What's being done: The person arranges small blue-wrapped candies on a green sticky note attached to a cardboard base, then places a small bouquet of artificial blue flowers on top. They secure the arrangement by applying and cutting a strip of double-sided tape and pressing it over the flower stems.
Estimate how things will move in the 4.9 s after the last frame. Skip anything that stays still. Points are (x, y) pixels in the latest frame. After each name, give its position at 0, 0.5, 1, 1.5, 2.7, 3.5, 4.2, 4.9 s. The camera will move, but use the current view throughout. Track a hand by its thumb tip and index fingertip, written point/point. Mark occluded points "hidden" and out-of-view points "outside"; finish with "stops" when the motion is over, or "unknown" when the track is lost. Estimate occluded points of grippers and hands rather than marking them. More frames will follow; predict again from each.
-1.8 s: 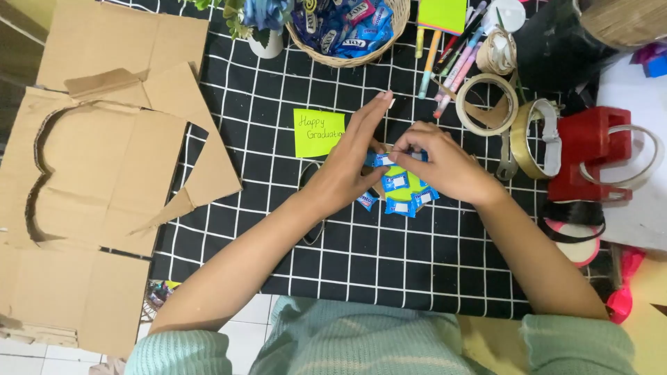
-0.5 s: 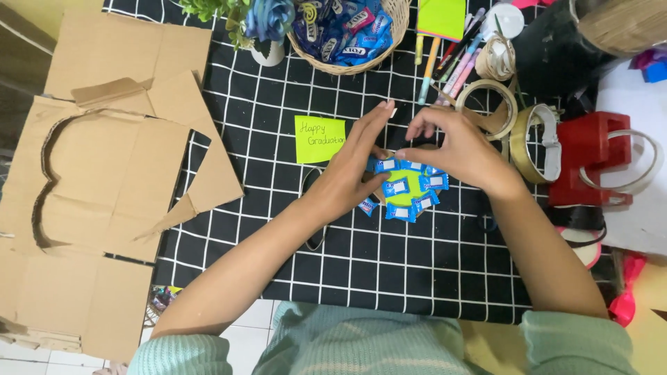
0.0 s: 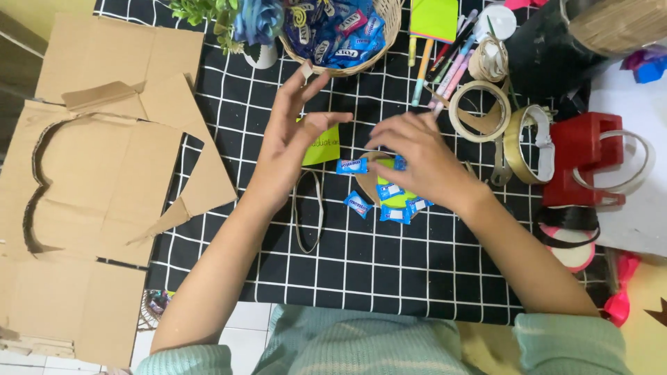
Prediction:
blue wrapped candy: (357, 204) (357, 204) (357, 204) (357, 204) (357, 204) (357, 204) (359, 206) (378, 181)
blue wrapped candy: (384, 155) (387, 135) stops
blue wrapped candy: (352, 166) (369, 171) (372, 169) (373, 169) (370, 169) (376, 168) stops
blue wrapped candy: (400, 162) (400, 162) (400, 162) (400, 162) (400, 162) (400, 162) (439, 166) hidden
left hand: (323, 118)/(308, 65) (288, 100)/(316, 64) (312, 115)/(347, 90) (375, 179)/(354, 89) (364, 174)/(380, 98) (362, 181)/(404, 128) (364, 218)/(385, 201) (376, 170)/(385, 171)
right hand: (370, 171)/(368, 151) (373, 172)/(358, 164) (370, 154)/(373, 150) (389, 160)/(384, 153) (383, 193)/(382, 178) (402, 140)/(396, 141) (411, 175)/(406, 170) (394, 181)/(392, 180)

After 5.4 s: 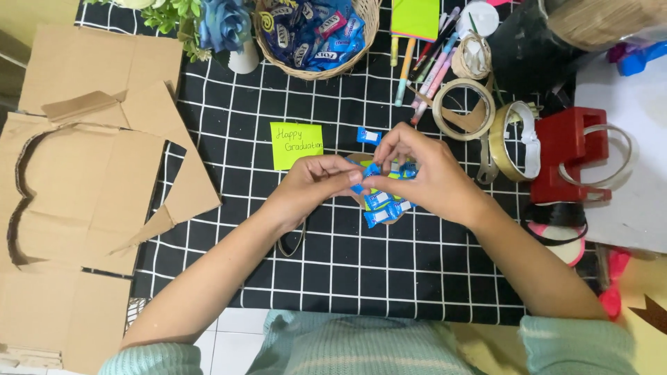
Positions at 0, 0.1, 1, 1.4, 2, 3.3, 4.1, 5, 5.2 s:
blue wrapped candy: (365, 178) (365, 180) (399, 154) (429, 123) stops
blue wrapped candy: (377, 199) (377, 199) (377, 199) (381, 205) hidden (351, 116) stops
blue wrapped candy: (379, 216) (379, 216) (379, 216) (383, 213) hidden (336, 147) stops
blue wrapped candy: (401, 206) (401, 206) (401, 206) (404, 207) (424, 158) (437, 176) (426, 172) stops
blue wrapped candy: (369, 136) (369, 136) (369, 136) (369, 136) (363, 111) (366, 105) stops
blue wrapped candy: (358, 170) (358, 170) (358, 170) (358, 170) (349, 105) (347, 98) stops
blue wrapped candy: hidden hidden (387, 151) (403, 128) stops
left hand: (364, 178)/(369, 173) (373, 199)/(373, 175) (357, 141)/(368, 118) (386, 224)/(387, 194) (354, 141)/(360, 132) (426, 184)/(427, 188) (417, 189)/(426, 192) (420, 195)/(426, 194) (420, 195)/(426, 195)
right hand: (368, 182)/(377, 161) (367, 187)/(368, 167) (427, 172)/(396, 166) (406, 215)/(396, 200) (425, 166)/(422, 151) (429, 188)/(435, 180) (423, 192)/(423, 182) stops

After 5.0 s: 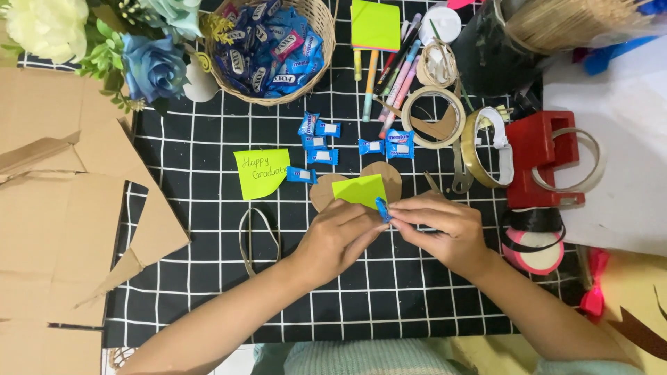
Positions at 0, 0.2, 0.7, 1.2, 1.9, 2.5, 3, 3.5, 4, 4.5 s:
left hand: (386, 225)/(393, 225) (387, 226)/(393, 225) (387, 229)/(392, 229) (386, 229)/(393, 228) (388, 225)/(391, 229) (382, 218)/(388, 227) (386, 229)/(392, 230) (391, 238)/(390, 238) (390, 238)/(391, 236) (384, 230)/(387, 231)
right hand: (391, 221)/(388, 213) (393, 218)/(390, 215) (396, 216)/(392, 217) (398, 211)/(391, 207) (392, 226)/(390, 206) (398, 218)/(392, 213) (394, 219)/(390, 213) (393, 230)/(389, 218) (395, 228)/(387, 220) (388, 238)/(385, 212)

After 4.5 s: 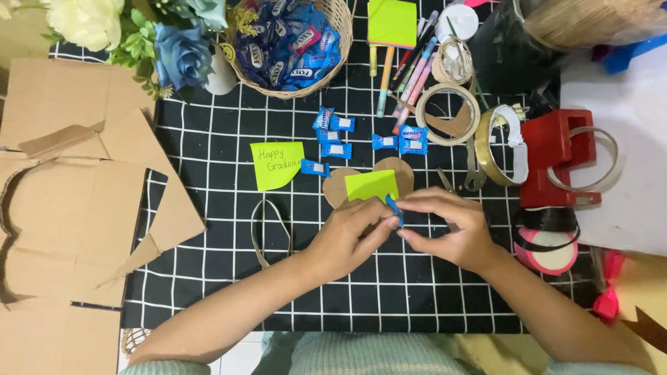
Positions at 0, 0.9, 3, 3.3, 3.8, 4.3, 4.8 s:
blue artificial rose sprig: (182, 56) (182, 56) (177, 67) (180, 80) (163, 85) (126, 87) (130, 89)
pale teal artificial flower sprig: (204, 9) (204, 9) outside (169, 12) (170, 28) (175, 29) (120, 70)
blue wrapped candy: (394, 209) (419, 182) stops
left hand: (395, 223)/(398, 224) (203, 92)/(120, 53) (194, 85)/(157, 85) (192, 81)/(119, 69) (174, 88)/(137, 67) (148, 91)/(105, 72) (153, 90)/(114, 73)
right hand: (399, 231)/(397, 205) (418, 189)/(416, 175) outside (216, 24)/outside (243, 3)/outside outside (255, 0)/outside

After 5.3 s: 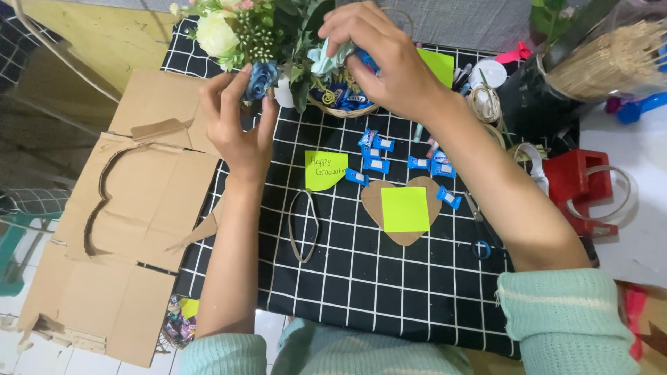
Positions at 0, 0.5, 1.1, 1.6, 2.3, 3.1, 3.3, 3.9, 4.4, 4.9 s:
blue artificial rose sprig: (262, 79) (256, 76) (242, 70) (263, 79) (327, 80) (388, 168) (376, 176) (381, 171) (372, 177) (370, 179)
pale teal artificial flower sprig: (329, 56) (336, 13) (346, 45) (357, 42) (357, 42) hidden hidden hidden hidden hidden
left hand: (266, 88)/(248, 70) (264, 86)/(245, 67) (246, 81)/(228, 65) (275, 90)/(242, 72) (272, 91)/(268, 84) (383, 215)/(373, 217) (383, 213)/(377, 214) (377, 197)/(383, 194) (378, 203)/(378, 204) (391, 223)/(403, 216)
right hand: (350, 50)/(334, 58) (327, 33)/outside (333, 78)/(341, 62) (276, 74)/(273, 74) (299, 94)/(286, 84) (409, 216)/(400, 205) (405, 216)/(399, 206) (399, 230)/(394, 213) (410, 233)/(399, 219) (412, 236)/(402, 224)

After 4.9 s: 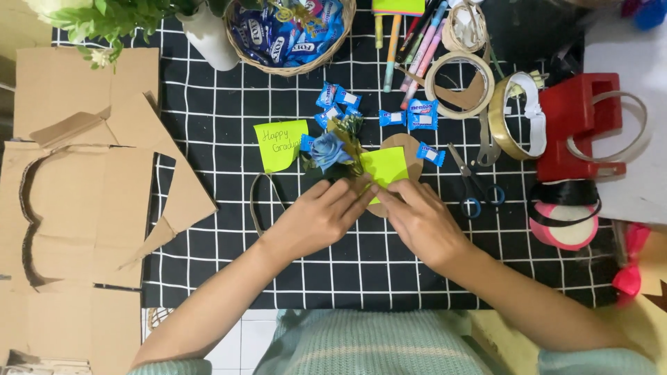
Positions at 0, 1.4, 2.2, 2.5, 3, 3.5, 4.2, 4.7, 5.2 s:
blue wrapped candy: (430, 154) (434, 152) (402, 186) (396, 199) (386, 215) (385, 213) stops
left hand: (358, 203)/(371, 193) (359, 220)/(392, 198) (372, 216)/(388, 195) (378, 202)/(385, 183) (377, 215)/(377, 206) (371, 211)/(377, 205) (374, 209)/(374, 205) (372, 209)/(373, 203) (386, 209)/(386, 209)
right hand: (388, 207)/(375, 195) (437, 159)/(426, 148) (412, 189)/(399, 178) (408, 202)/(396, 192) (393, 213)/(381, 209) (389, 211)/(379, 207) (399, 224)/(392, 217) (399, 228)/(389, 207) (400, 209)/(392, 208)

